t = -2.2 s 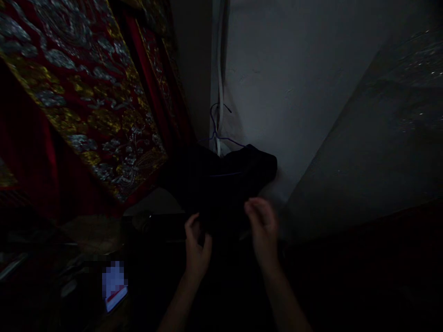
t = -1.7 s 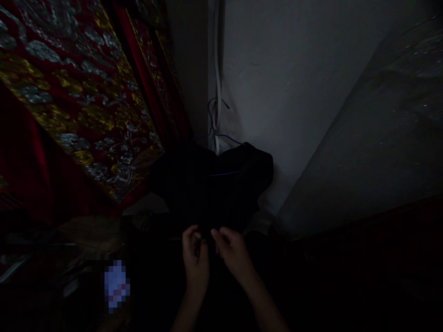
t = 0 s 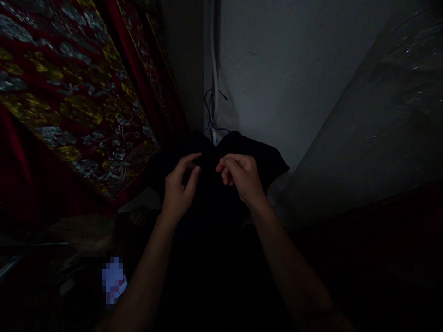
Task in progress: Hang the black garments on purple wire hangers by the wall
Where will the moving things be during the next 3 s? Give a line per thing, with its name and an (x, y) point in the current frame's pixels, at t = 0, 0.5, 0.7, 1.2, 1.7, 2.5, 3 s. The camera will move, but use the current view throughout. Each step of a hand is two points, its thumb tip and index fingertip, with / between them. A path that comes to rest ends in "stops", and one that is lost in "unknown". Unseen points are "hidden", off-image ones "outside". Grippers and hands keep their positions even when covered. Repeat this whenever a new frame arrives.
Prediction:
black short-sleeved garment: (212, 203) (212, 203) (193, 206) (211, 226) (222, 254) (198, 237) (217, 223)
left hand: (201, 170)/(201, 157) (194, 142)/(196, 147) unknown
right hand: (222, 159)/(218, 172) (214, 174)/(212, 184) (210, 197)/(208, 206) (226, 212)/(225, 219) (228, 217)/(231, 225) (231, 163)/(229, 164) (250, 160)/(250, 165)

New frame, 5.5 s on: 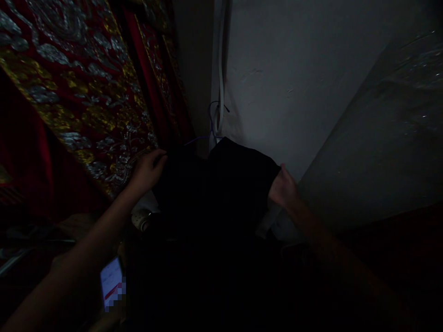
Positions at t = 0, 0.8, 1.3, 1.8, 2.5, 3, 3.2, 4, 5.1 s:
black short-sleeved garment: (215, 205) (207, 216) (188, 233) (227, 202) (220, 208) (202, 207) (204, 208) (209, 205) (203, 214)
purple wire hanger: (213, 143) (177, 156) hidden (245, 138) (223, 146) stops
left hand: (168, 156)/(171, 156) (166, 153)/(171, 157) (196, 180)/(189, 191) (179, 194)/(189, 195) (187, 206)/(182, 201) (185, 215)/(177, 208) (186, 228)/(163, 217) (211, 233)/(217, 236) unknown

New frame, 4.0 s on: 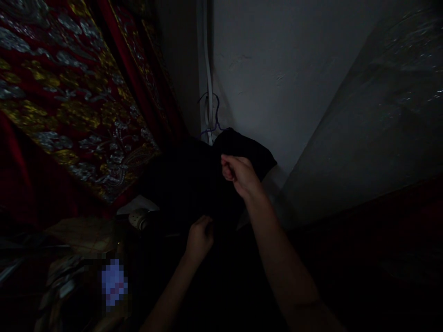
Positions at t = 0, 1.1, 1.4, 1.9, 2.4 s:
black short-sleeved garment: (205, 199) (199, 208) (207, 222) (218, 257) (229, 258)
right hand: (219, 155)/(223, 166) (209, 207)/(207, 218) (225, 205)/(224, 211) (212, 218)/(209, 215) (253, 204)/(252, 201)

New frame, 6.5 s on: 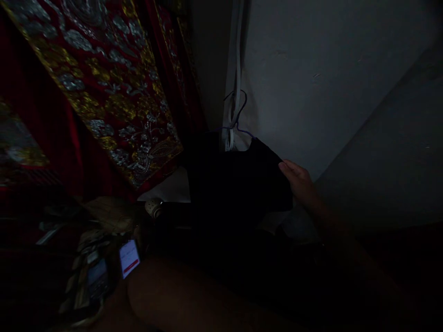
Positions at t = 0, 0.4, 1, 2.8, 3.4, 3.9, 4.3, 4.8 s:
black short-sleeved garment: (232, 203) (243, 210) (250, 194) (222, 194) (219, 192) (232, 204) (231, 201) (232, 200)
purple wire hanger: (235, 136) (240, 132) (256, 118) (221, 127) (228, 125) (233, 139) stops
right hand: (278, 164)/(274, 168) (292, 152)/(285, 157) (325, 141)/(310, 147) (294, 128)/(289, 131) (300, 143)/(295, 144) (301, 156)/(297, 156) (274, 193)/(279, 191) (230, 221)/(228, 219)

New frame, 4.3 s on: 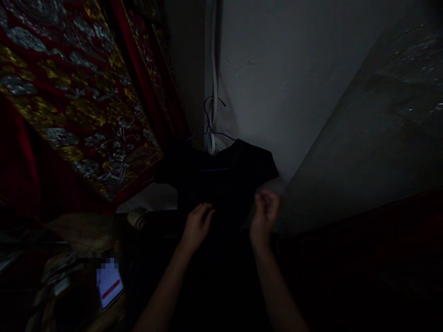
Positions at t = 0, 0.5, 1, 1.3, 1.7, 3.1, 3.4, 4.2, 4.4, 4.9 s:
black short-sleeved garment: (216, 205) (216, 203) (219, 203) (220, 200) (218, 203) (229, 207) (232, 215) (196, 256) (204, 259) (216, 263)
left hand: (213, 211)/(216, 208) (211, 214)/(216, 212) (210, 183)/(200, 180) (213, 148)/(203, 143) (221, 158)/(209, 154) (222, 161)/(195, 144) (209, 148)/(207, 130) (168, 204)/(170, 202) (212, 214)/(213, 209) (213, 220)/(214, 228)
right hand: (255, 193)/(259, 191) (215, 225)/(213, 223) (213, 219)/(213, 217) (217, 219)/(216, 218) (226, 160)/(221, 158) (297, 179)/(301, 185) (299, 195)/(308, 203) (207, 211)/(202, 210) (213, 197)/(200, 200) (218, 231)/(203, 210)

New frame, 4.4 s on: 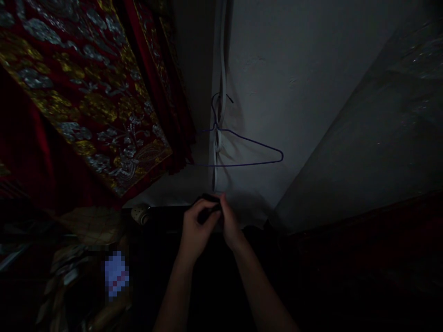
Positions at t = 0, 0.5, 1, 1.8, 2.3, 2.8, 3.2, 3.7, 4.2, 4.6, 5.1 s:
black short-sleeved garment: (211, 254) (225, 258) (210, 232) (217, 209) (235, 196) (217, 199) (225, 191) (195, 206) (205, 221) (217, 191) (210, 200)
purple wire hanger: (221, 144) (221, 144) (221, 144) (221, 141) (219, 136) (215, 139) (198, 132) (183, 154) (217, 170) (232, 129) (222, 135)
left hand: (219, 211)/(220, 206) (220, 216)/(221, 224) (179, 198)/(174, 198) (182, 154)/(190, 146) (177, 142)/(175, 142) (182, 140)/(182, 146) (191, 131)/(186, 140) (201, 147)/(200, 158) (231, 172)/(237, 154) (168, 176)/(180, 177) (194, 205)/(193, 202)
right hand: (220, 194)/(206, 196) (227, 227)/(212, 207) (234, 170)/(228, 163) (265, 166)/(261, 141) (282, 147)/(276, 152) unknown

